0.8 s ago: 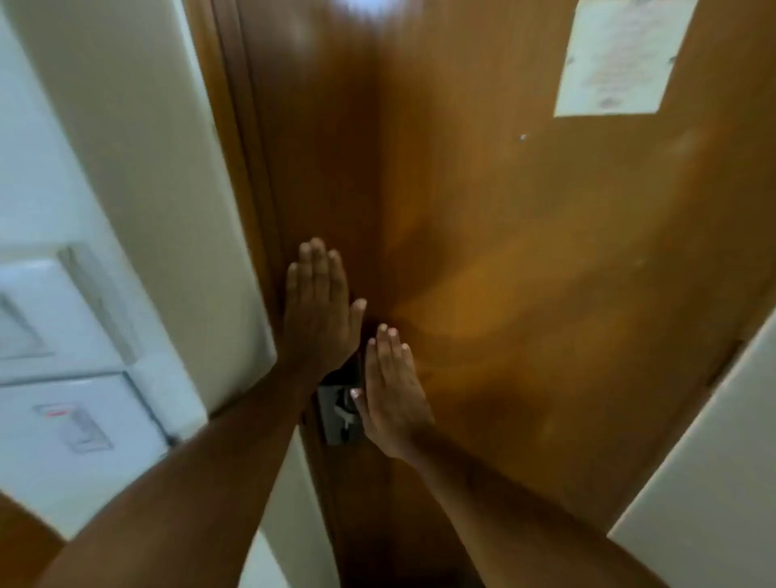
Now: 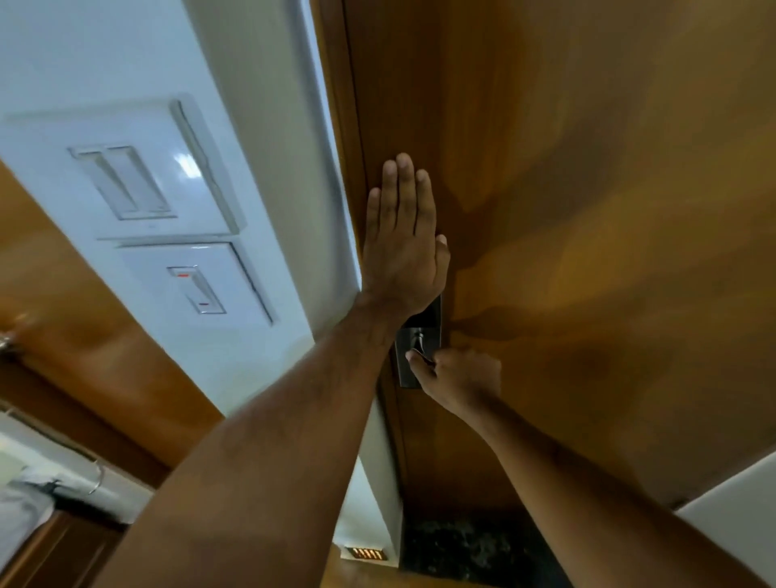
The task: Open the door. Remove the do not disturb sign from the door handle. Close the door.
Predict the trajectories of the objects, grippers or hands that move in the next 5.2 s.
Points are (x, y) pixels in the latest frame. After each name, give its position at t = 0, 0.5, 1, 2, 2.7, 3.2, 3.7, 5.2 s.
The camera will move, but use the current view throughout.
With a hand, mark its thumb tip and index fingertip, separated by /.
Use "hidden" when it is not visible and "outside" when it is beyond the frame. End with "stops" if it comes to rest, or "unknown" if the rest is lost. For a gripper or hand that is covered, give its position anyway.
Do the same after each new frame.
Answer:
brown wooden door: (558, 242) (628, 256) outside hidden outside (722, 323) (638, 247) outside
white do not disturb sign: hidden hidden outside outside outside (308, 374) (288, 367) (458, 441)
left hand: (440, 232)/(416, 173) (389, 407)/(338, 331) (458, 514)/(463, 447) outside (632, 554)/(647, 570) (272, 355)/(284, 353) (249, 353)/(248, 342) (429, 450)/(425, 437)
right hand: (408, 354)/(448, 383) (445, 479)/(488, 504) unknown

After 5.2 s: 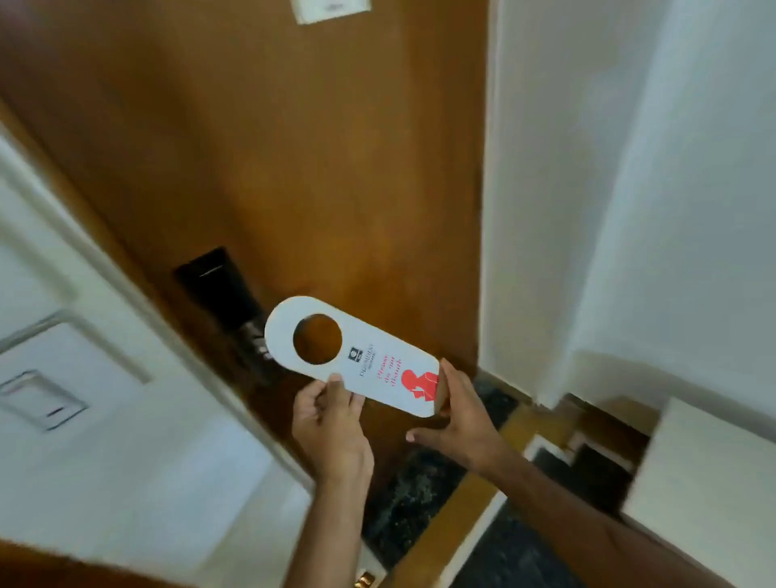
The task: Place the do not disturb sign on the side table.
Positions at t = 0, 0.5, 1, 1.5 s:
white do not disturb sign: (356, 356) (726, 425) (770, 528) (753, 555)
left hand: (345, 374)/(337, 369) (640, 432)/(630, 346) (710, 522)/(709, 476) (690, 543)/(687, 486)
right hand: (399, 434)/(423, 358) outside outside outside

